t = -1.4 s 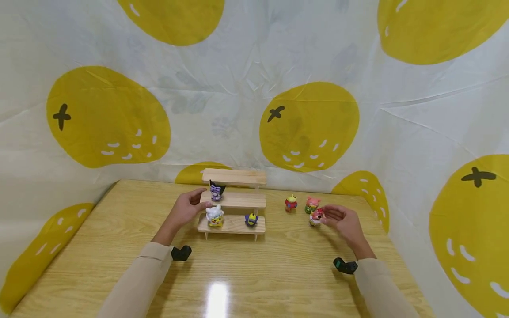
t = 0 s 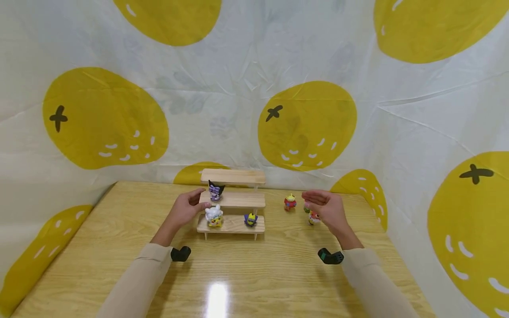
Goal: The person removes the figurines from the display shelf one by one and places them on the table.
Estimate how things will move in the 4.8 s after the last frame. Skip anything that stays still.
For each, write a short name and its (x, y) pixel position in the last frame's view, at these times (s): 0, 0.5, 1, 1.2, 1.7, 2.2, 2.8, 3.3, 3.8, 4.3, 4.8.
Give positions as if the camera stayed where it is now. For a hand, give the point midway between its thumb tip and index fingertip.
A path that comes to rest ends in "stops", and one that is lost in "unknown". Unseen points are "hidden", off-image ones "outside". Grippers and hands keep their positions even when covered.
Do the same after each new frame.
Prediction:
right hand: (310, 199) (302, 199) (294, 200) (292, 200) (285, 199) (281, 199) (274, 199) (267, 198) (260, 196) (253, 195) (246, 194)

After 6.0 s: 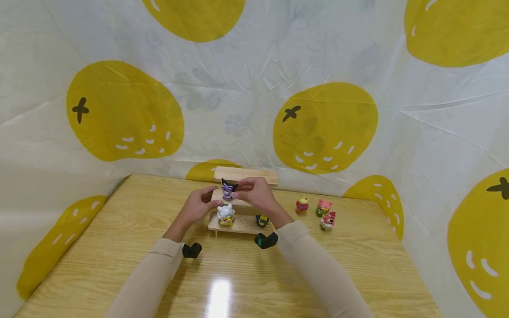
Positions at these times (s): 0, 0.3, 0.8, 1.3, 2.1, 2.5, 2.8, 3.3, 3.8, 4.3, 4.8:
purple figurine with black ears: (228, 190) (228, 190) (227, 190) (231, 191) (241, 190) (248, 192) (254, 193) (260, 193) (267, 194) (270, 194) (274, 194)
right hand: (238, 190) (234, 190) (229, 188) (232, 188) (243, 188) (250, 190) (256, 190) (263, 191) (271, 192) (274, 193) (278, 193)

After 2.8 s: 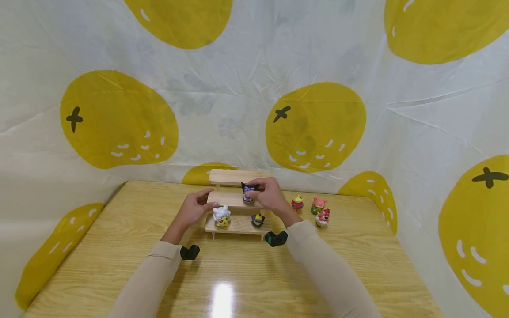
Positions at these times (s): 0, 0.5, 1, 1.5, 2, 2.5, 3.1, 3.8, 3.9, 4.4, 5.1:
purple figurine with black ears: (249, 193) (255, 193) (261, 194) (265, 194) (269, 194) (272, 193) (277, 194) (284, 196) (284, 196) (287, 198) (293, 200)
right hand: (250, 190) (257, 191) (265, 192) (268, 192) (272, 192) (275, 191) (280, 191) (287, 194) (288, 194) (291, 196) (298, 198)

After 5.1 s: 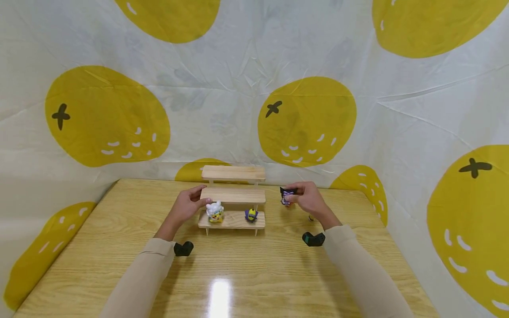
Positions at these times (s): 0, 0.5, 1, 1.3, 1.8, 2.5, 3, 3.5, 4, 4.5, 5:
purple figurine with black ears: (286, 196) (289, 198) (290, 200) (289, 200) (289, 201) (290, 202) stops

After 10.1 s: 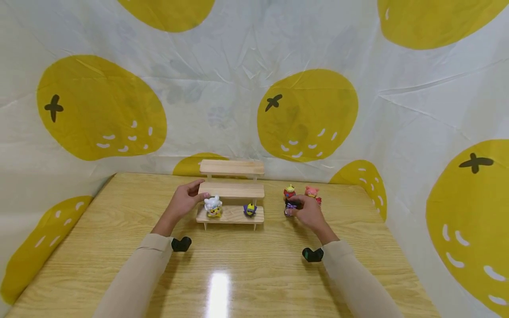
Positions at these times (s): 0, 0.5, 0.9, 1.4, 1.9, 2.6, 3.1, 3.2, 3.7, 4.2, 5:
blue and yellow figurine: (250, 209) (250, 209) (250, 209) (250, 209) (250, 209) (250, 209) (250, 211) (251, 211) (258, 211) (265, 212) (272, 212)
right hand: (293, 206) (298, 201) (295, 200) (280, 207) (266, 211) (252, 209) (251, 210) (252, 210) (259, 210) (267, 211) (275, 211)

